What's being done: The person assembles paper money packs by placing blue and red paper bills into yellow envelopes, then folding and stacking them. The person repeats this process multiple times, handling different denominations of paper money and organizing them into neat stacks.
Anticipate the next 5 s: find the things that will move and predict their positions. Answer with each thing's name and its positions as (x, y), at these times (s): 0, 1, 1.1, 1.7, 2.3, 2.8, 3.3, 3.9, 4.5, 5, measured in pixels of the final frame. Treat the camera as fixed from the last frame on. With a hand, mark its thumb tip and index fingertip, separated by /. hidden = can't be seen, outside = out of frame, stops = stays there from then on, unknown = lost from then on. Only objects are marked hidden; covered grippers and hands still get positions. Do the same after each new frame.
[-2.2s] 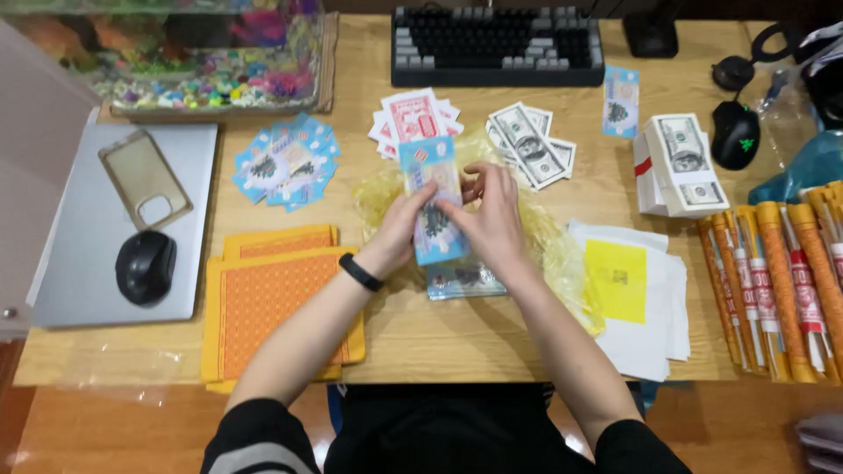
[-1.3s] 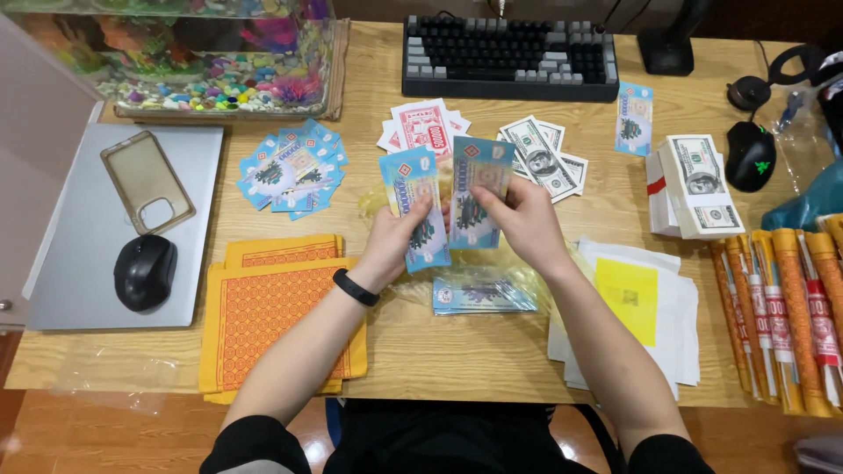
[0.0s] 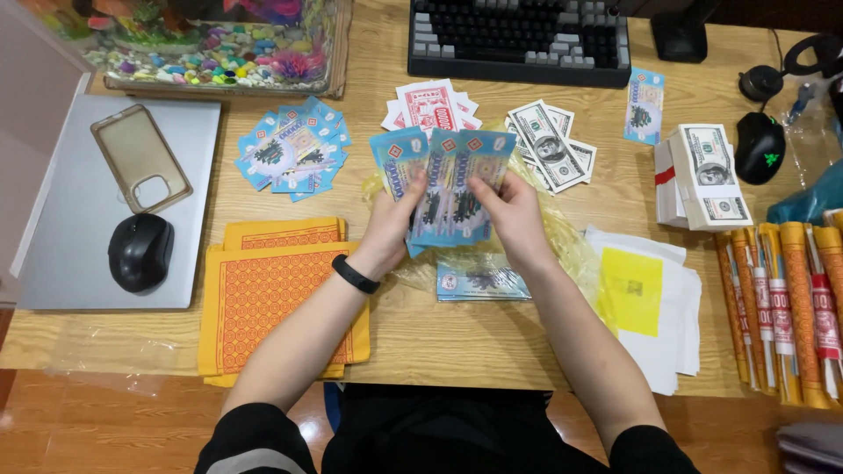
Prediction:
stack of blue paper bills: (408, 187) (384, 177) (381, 175) (382, 181) (411, 179) (392, 176) (393, 176) (395, 183) (398, 178) (401, 179)
small bunch of blue paper bills: (461, 188) (424, 153) (421, 152) (300, 141) (304, 149) stops
left hand: (427, 166)/(427, 171) (413, 160)/(403, 153) (410, 159)/(401, 152) (403, 184)/(409, 189) (427, 158)/(423, 163) (426, 166)/(415, 164) (424, 171)/(417, 166) (432, 175)/(425, 170) (433, 151)/(425, 157) (436, 157)/(425, 160)
right hand: (467, 180)/(465, 178) (450, 185)/(454, 175) (451, 180)/(455, 172) (325, 149)/(333, 141) (426, 172)/(434, 158) (454, 160)/(455, 163) (438, 152)/(442, 159) (437, 165)/(448, 151) (458, 157)/(457, 164) (458, 160)/(451, 154)

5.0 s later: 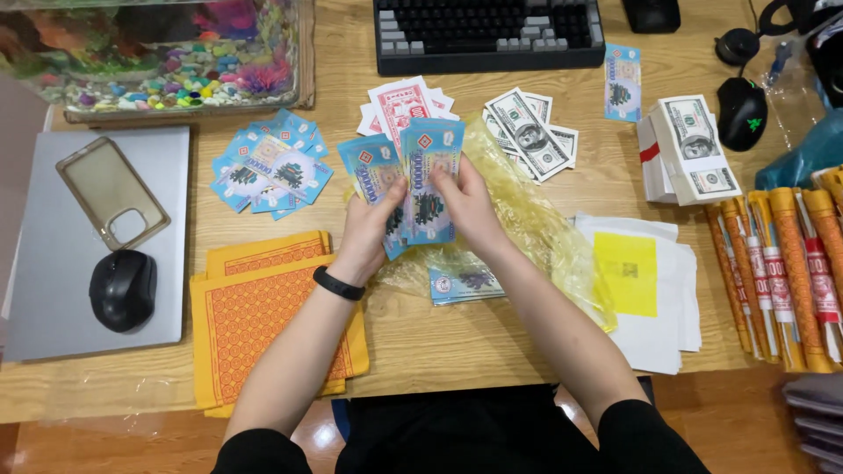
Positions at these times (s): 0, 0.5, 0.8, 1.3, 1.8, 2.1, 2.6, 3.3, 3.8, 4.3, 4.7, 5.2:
stack of blue paper bills: (378, 192) (380, 196) (372, 194) (354, 189) (407, 233) (400, 222) (391, 192) (384, 191) (372, 189) (370, 193) (367, 195) (363, 191)
small bunch of blue paper bills: (429, 180) (429, 193) (423, 185) (388, 147) (311, 141) (282, 153) (283, 161) stops
small bunch of blue paper bills: hidden hidden hidden hidden hidden hidden hidden (431, 189) (422, 171) (413, 196) stops
left hand: (411, 167)/(401, 169) (423, 180)/(405, 177) (410, 174)/(396, 171) (372, 165)/(373, 163) (418, 249)/(436, 244) (413, 238)/(430, 233) (414, 189)/(407, 178) (403, 173)/(397, 174) (388, 165)/(395, 175) (418, 186)/(404, 170) stops
right hand: (435, 165)/(427, 160) (436, 166)/(448, 118) (431, 174)/(443, 126) (424, 163)/(429, 156) (337, 123)/(335, 123) (301, 114)/(304, 104) (411, 141)/(400, 161) (433, 158)/(434, 162) (428, 155)/(434, 157) (410, 181)/(418, 158) (418, 176)/(425, 176) (414, 173)/(419, 170)

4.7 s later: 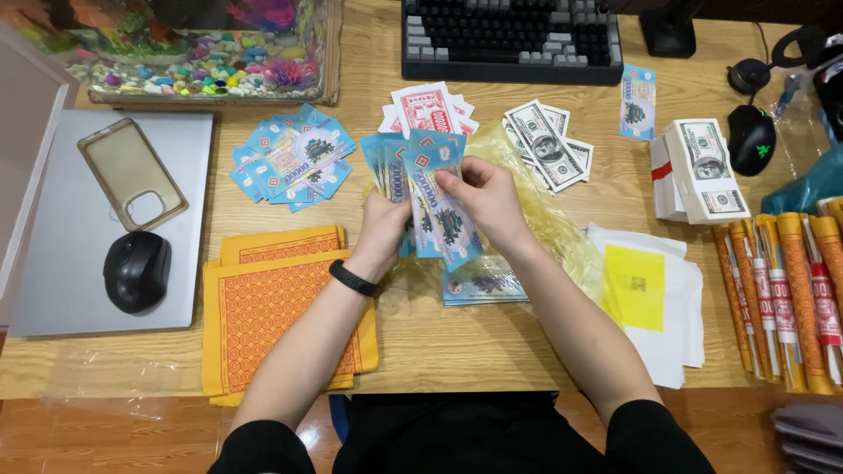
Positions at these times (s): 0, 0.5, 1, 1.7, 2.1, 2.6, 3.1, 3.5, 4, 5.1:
stack of blue paper bills: (391, 192) (389, 188) (384, 183) (394, 188) (394, 188) (351, 167) (382, 185) (388, 180) (406, 191) (395, 184)
small bunch of blue paper bills: (443, 198) (443, 193) (452, 176) (445, 184) (443, 184) (385, 129) (301, 152) stops
small bunch of blue paper bills: hidden hidden hidden hidden hidden hidden hidden hidden (466, 165) (433, 189)
left hand: (439, 186)/(425, 170) (444, 189)/(427, 168) (408, 155)/(403, 158) (429, 166)/(414, 162) (434, 171)/(414, 164) (355, 144)/(370, 146) (395, 170)/(408, 174) (411, 159)/(405, 162) (425, 169)/(423, 173) (447, 195)/(432, 177)
right hand: (441, 178)/(447, 179) (439, 174)/(444, 172) (460, 157)/(461, 160) (452, 163)/(444, 156) (447, 169)/(443, 149) (400, 156)/(399, 150) (344, 145)/(350, 148) (428, 166)/(424, 150) (458, 161)/(458, 159) (427, 183)/(430, 169)

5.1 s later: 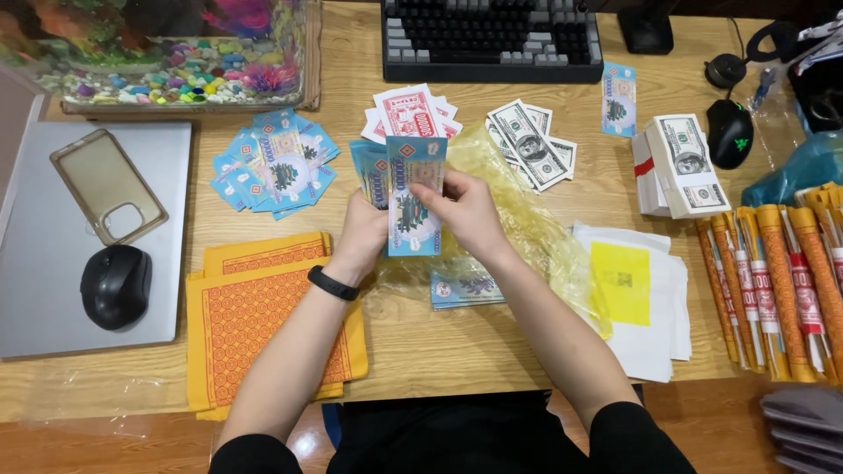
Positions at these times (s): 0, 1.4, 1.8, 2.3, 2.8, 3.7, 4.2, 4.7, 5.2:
stack of blue paper bills: (377, 191) (377, 190) (366, 192) (376, 195) (362, 191) (407, 252) (385, 197) (398, 198) (375, 188)
small bunch of blue paper bills: (415, 195) (431, 189) (424, 186) (424, 185) (406, 182) (301, 133) (273, 159) stops
left hand: (430, 200)/(414, 183) (380, 160)/(389, 172) (382, 154)/(386, 165) (388, 161)/(397, 182) (397, 172)/(383, 166) (425, 277)/(432, 278) (413, 203)/(414, 200) (429, 196)/(417, 187) (392, 163)/(389, 172)
right hand: (409, 188)/(412, 175) (419, 183)/(416, 177) (422, 181)/(416, 170) (425, 179)/(418, 159) (406, 193)/(410, 156) (329, 120)/(340, 117) (400, 95)/(393, 117) (399, 188)/(405, 168) (450, 149)/(456, 162)

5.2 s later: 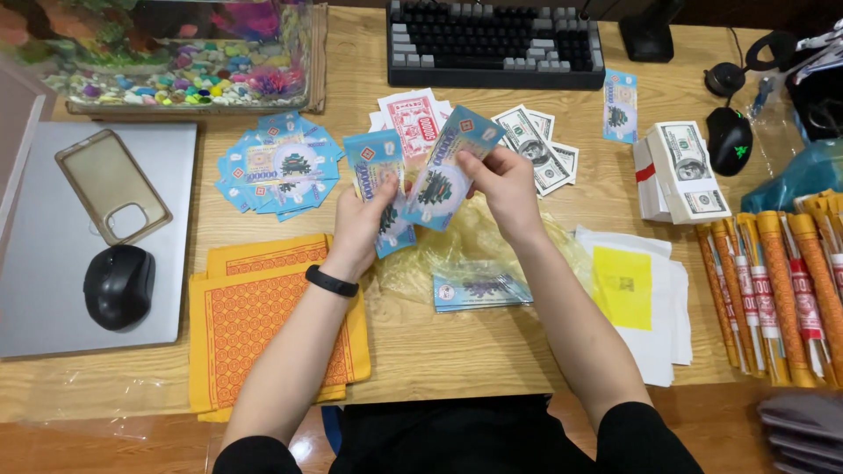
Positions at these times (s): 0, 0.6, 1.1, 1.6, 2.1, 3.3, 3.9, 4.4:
stack of blue paper bills: (381, 192) (381, 192) (376, 196) (379, 193) (382, 199) (421, 237) (406, 212) (372, 189)
small bunch of blue paper bills: (450, 169) (425, 193) (423, 201) (432, 189) (427, 185) (341, 154) (288, 168) (288, 168)
left hand: (398, 168)/(394, 176) (414, 184)/(405, 184) (413, 185)/(402, 183) (403, 163)/(402, 180) (408, 166)/(402, 182) (441, 242)/(450, 245) (426, 227)/(433, 219) (398, 171)/(390, 170)
right hand: (456, 155)/(462, 167) (429, 173)/(433, 172) (422, 180)/(427, 168) (435, 166)/(433, 166) (436, 173)/(429, 159) (376, 135)/(379, 133) (327, 102)/(327, 108) (391, 149)/(387, 144)

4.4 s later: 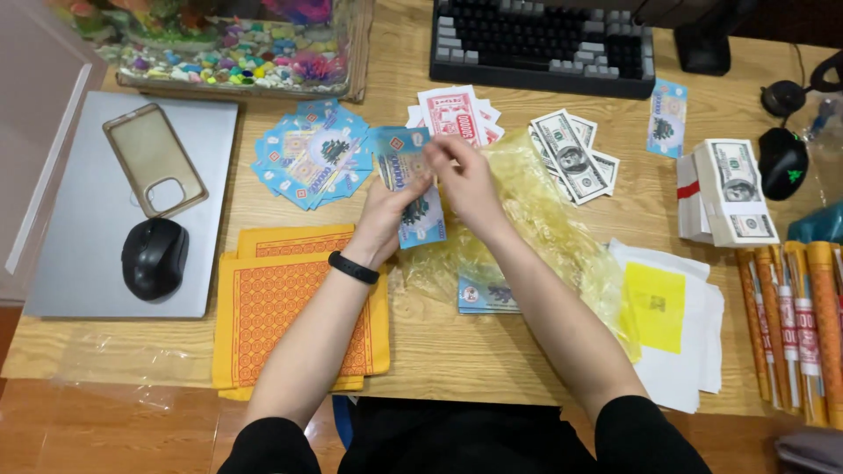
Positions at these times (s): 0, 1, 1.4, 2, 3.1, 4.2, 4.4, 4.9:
stack of blue paper bills: (408, 186) (397, 180) (409, 187) (423, 195) (419, 192) (430, 204) (413, 182) (410, 178)
small bunch of blue paper bills: hidden (438, 191) (470, 164) (451, 204) (463, 190) (331, 152) stops
left hand: (437, 170)/(428, 168) (443, 171)/(426, 166) (424, 161)/(426, 173) (469, 191)/(452, 183) (452, 173)/(438, 171) (452, 221)/(455, 212) (435, 192)/(434, 170) (426, 152)/(417, 156)
right hand: (432, 147)/(427, 141) (433, 171)/(440, 177) (482, 144)/(482, 153) (451, 183)/(456, 177) (456, 176)/(460, 156) (343, 135)/(349, 135) (397, 100)/(389, 116) (427, 176)/(429, 156)

